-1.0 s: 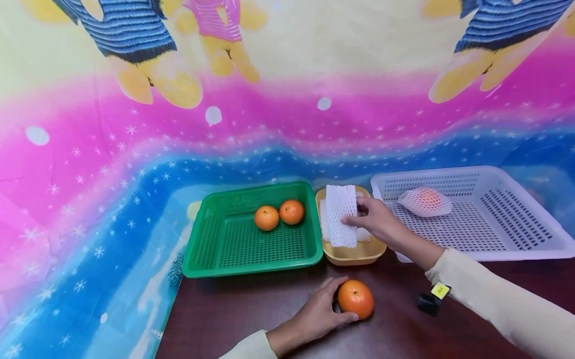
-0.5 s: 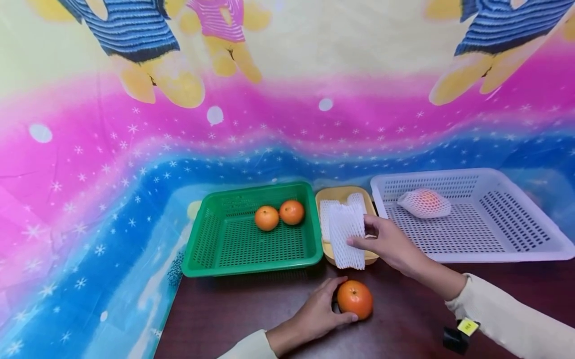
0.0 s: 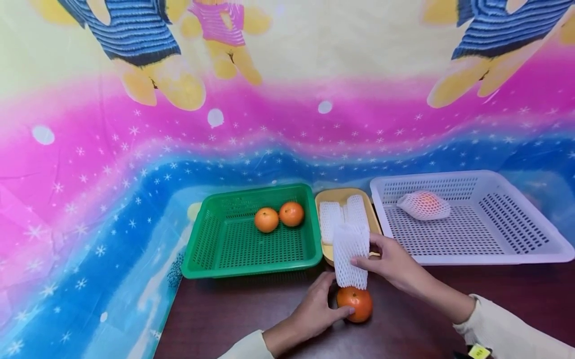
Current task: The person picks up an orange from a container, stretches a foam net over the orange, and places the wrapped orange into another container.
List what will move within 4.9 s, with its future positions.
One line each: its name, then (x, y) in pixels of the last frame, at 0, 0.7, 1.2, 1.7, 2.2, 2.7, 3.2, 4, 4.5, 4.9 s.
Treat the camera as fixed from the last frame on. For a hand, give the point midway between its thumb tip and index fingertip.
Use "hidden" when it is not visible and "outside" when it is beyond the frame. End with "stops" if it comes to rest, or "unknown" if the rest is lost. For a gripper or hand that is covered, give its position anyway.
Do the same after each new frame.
white foam net: (351, 256) (358, 249) (354, 259) (352, 268) (345, 286) (355, 275) (362, 281) (356, 302) (357, 306) (357, 306)
left hand: (355, 292) (346, 276) (344, 257) (350, 263) (350, 277) (338, 265) (344, 272) (337, 285) (338, 293) (337, 295)
right hand: (353, 252) (360, 246) (354, 265) (360, 264) (356, 276) (365, 271) unknown

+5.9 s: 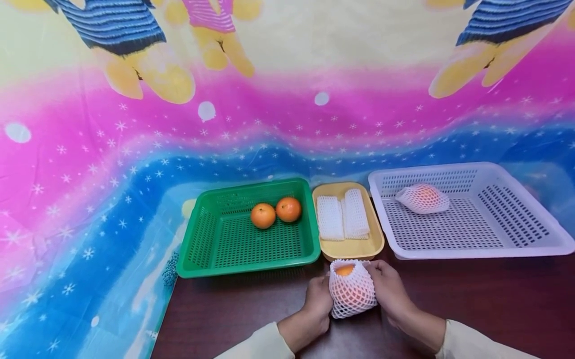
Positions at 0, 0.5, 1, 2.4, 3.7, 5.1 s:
orange: (351, 285) (355, 282) (358, 281) (355, 280) (433, 218) (433, 229)
white foam net: (352, 290) (354, 286) (357, 283) (355, 281) (429, 218) (429, 230)
left hand: (344, 276) (338, 269) (341, 265) (355, 275) (416, 254) (416, 256)
right hand: (368, 267) (369, 266) (374, 264) (362, 277) (436, 221) (439, 231)

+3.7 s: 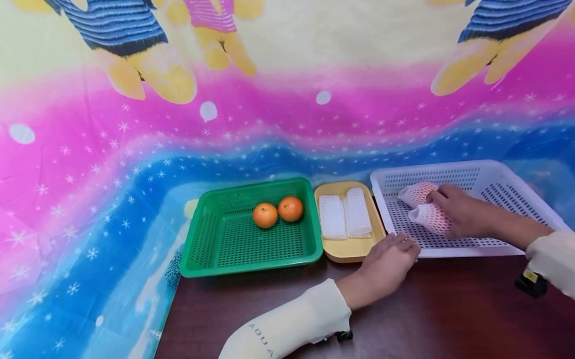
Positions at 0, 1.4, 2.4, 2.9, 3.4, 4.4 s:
orange: (436, 216) (436, 228) (442, 226) stops
white foam net: (432, 216) (432, 229) (440, 226) (444, 225) stops
left hand: (419, 253) (419, 254) (334, 262) (239, 268) (229, 268) (228, 268)
right hand: (439, 220) (442, 230) (388, 214) (304, 204) (288, 206) (284, 206)

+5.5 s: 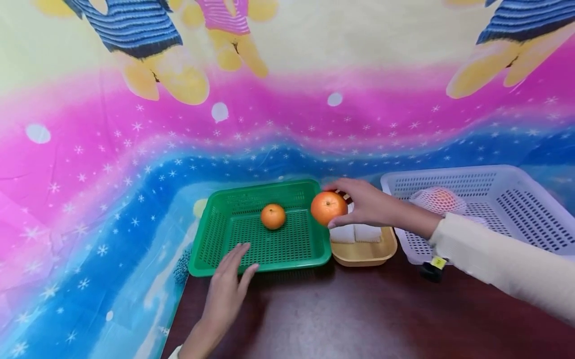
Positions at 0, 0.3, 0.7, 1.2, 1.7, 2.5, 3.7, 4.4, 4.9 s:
orange: (329, 208) (338, 228) (356, 246) (364, 263) (367, 283) (367, 294) stops
left hand: (257, 255) (303, 239) (350, 245) (364, 262) (367, 281) (366, 291) (368, 293) (360, 278) (362, 278)
right hand: (327, 210) (338, 230) (358, 249) (366, 267) (371, 285) (371, 295) (372, 298) (370, 277) (367, 230)

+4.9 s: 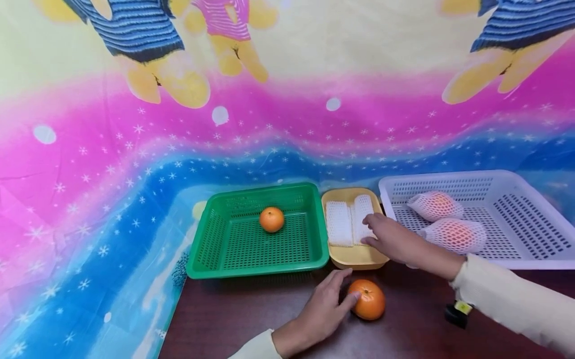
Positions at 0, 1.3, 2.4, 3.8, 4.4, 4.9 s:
white foam net: (363, 216) (360, 215) (365, 218) (362, 266) (359, 284) (366, 275)
left hand: (360, 281) (368, 297) (369, 298) (353, 259) (360, 267) (338, 251)
right hand: (365, 234) (364, 209) (370, 212) (370, 269) (368, 257) (373, 278)

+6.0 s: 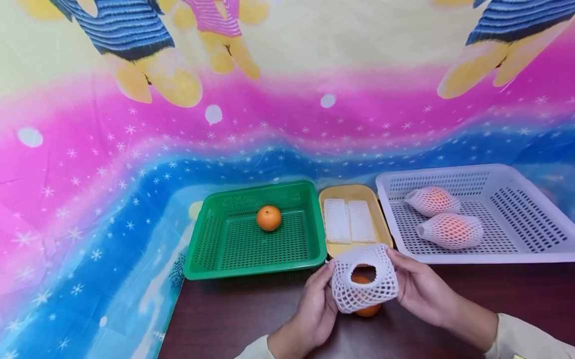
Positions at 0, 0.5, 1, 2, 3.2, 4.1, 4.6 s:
orange: (366, 299) (366, 299) (366, 299) (362, 288) (349, 277) (360, 271) (360, 268)
white foam net: (364, 281) (364, 298) (365, 298) (363, 295) (351, 285) (362, 280) (362, 277)
left hand: (343, 261) (343, 286) (345, 287) (348, 277) (350, 269) (348, 260) (355, 263)
right hand: (390, 252) (380, 275) (377, 280) (374, 271) (370, 277) (369, 269) (371, 269)

